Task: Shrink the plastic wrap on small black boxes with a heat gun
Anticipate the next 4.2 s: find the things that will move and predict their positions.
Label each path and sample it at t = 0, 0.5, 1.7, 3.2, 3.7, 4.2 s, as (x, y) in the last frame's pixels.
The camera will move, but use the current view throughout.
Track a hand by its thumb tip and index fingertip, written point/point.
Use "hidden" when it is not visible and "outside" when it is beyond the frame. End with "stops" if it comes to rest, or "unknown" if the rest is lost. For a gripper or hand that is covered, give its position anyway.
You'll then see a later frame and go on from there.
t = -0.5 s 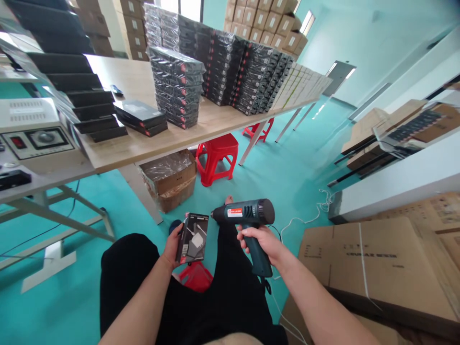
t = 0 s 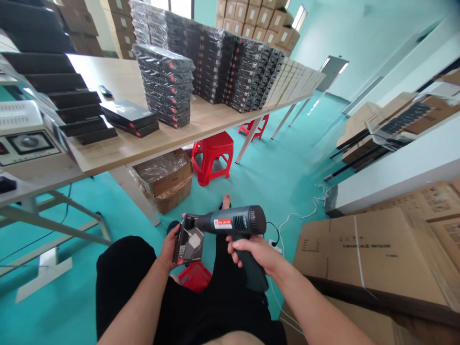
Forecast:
heat gun: (236, 222) (235, 209) (236, 232) (235, 228) (227, 234) (239, 230)
small black box in plastic wrap: (190, 242) hidden (177, 229) (175, 229) (175, 229) hidden
right hand: (235, 248)/(229, 245) (233, 233)/(229, 229) (232, 254)/(228, 251) (232, 247)/(227, 245) (225, 258)/(219, 254) (238, 247)/(231, 244)

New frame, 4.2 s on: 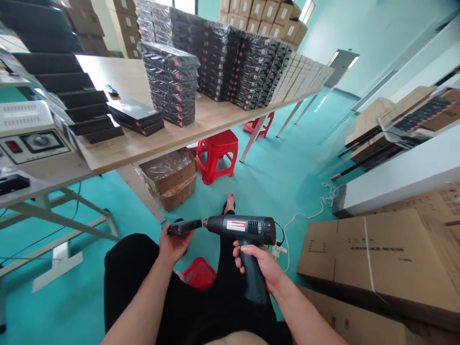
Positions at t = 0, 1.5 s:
heat gun: (244, 229) (241, 240)
right hand: (243, 246)/(236, 244) (241, 261)/(233, 256)

